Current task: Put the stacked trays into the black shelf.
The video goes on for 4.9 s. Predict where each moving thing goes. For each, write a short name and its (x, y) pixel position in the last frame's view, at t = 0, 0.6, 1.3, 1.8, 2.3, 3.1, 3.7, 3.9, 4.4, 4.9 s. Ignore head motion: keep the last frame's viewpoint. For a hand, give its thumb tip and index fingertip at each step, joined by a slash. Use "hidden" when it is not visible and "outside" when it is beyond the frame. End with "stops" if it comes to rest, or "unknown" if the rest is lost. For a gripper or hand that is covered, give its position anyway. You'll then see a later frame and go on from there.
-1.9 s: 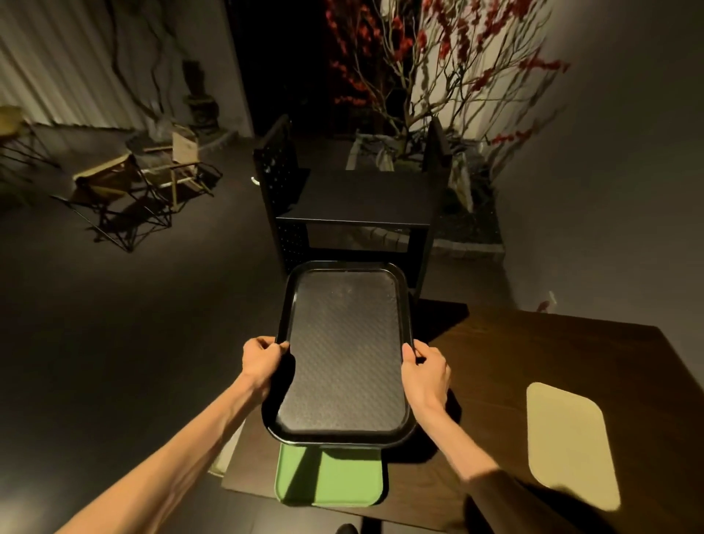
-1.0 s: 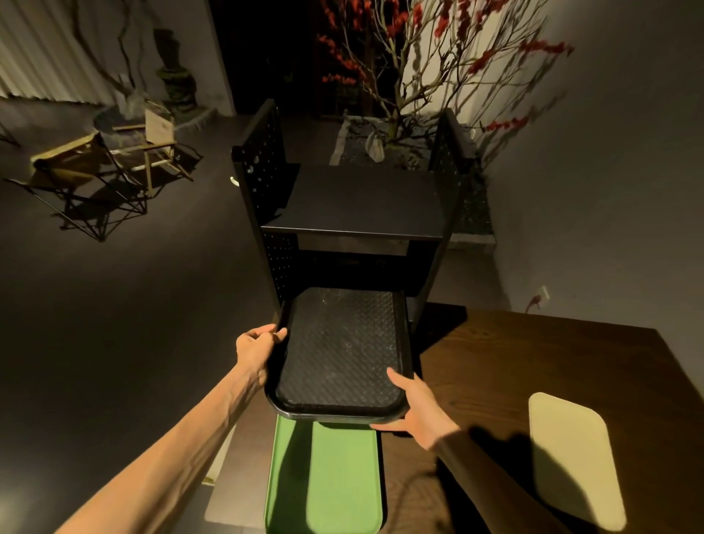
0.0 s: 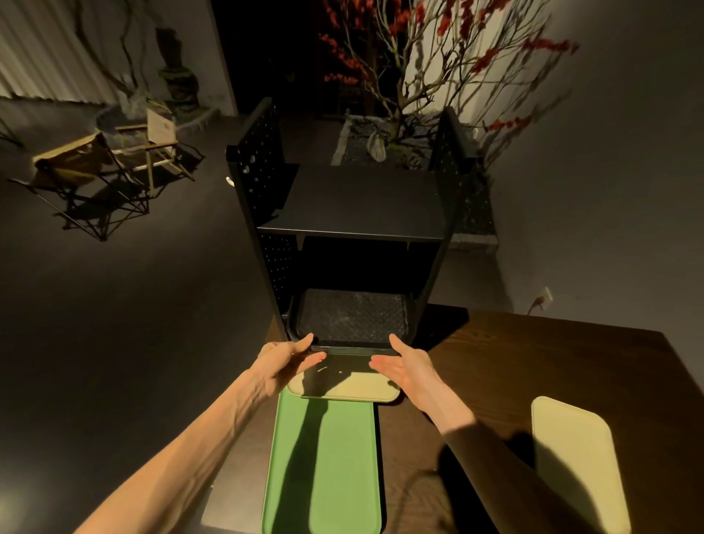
green-topped stack of trays: (324, 464) (324, 464) (324, 464) (327, 462) (329, 485) (308, 468) (278, 393) (271, 370) (302, 261) (357, 222)
left hand: (315, 343)/(318, 346) (309, 335)/(312, 339) (286, 430)/(281, 426) (283, 477)/(274, 482) (296, 514)/(295, 531) outside (169, 519)/outside (148, 529)/outside (173, 335)/(193, 348) (268, 251)/(276, 260)
right hand: (388, 340)/(386, 347) (382, 336)/(380, 343) (371, 429)/(382, 433) (353, 476)/(363, 482) (356, 478)/(362, 495) (376, 479)/(369, 491) (351, 414)/(344, 432) (355, 385)/(346, 414) (397, 282)/(370, 307) (434, 246)/(410, 252)

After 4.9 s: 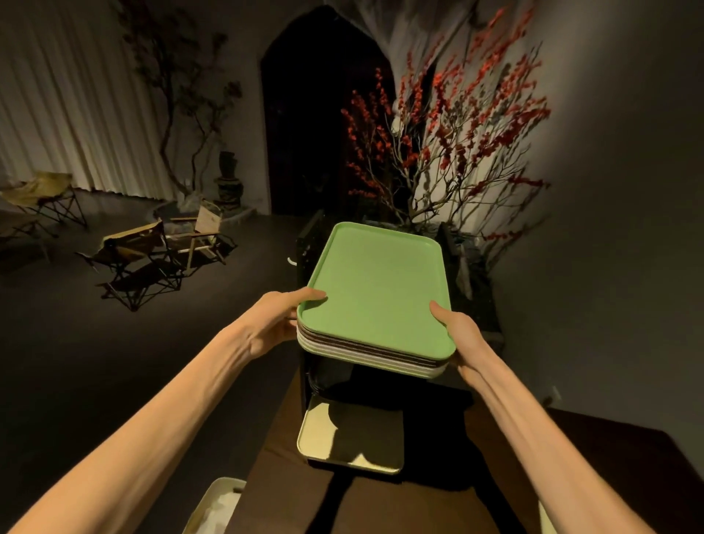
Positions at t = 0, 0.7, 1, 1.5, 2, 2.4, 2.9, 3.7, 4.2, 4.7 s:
green-topped stack of trays: (378, 292) (371, 291) (370, 274) (369, 263) (371, 263) (368, 263) (373, 273) stops
stack of small pale yellow trays: (547, 521) (547, 521) (547, 521) (547, 521) (547, 521) (547, 521) (547, 521) outside outside (578, 531)
left hand: (324, 299)/(325, 309) (328, 318)/(334, 321) (334, 300)/(334, 304) (334, 281)/(337, 302) (334, 284)/(343, 305) (334, 288)/(340, 306) (387, 363)/(389, 371) (539, 523)/(544, 532) outside (561, 533)/outside
right hand: (430, 306)/(414, 310) (419, 325)/(406, 322) (407, 307)/(401, 315) (407, 297)/(402, 307) (406, 299)/(407, 307) (405, 298)/(402, 307) (429, 349)/(435, 347) outside outside outside

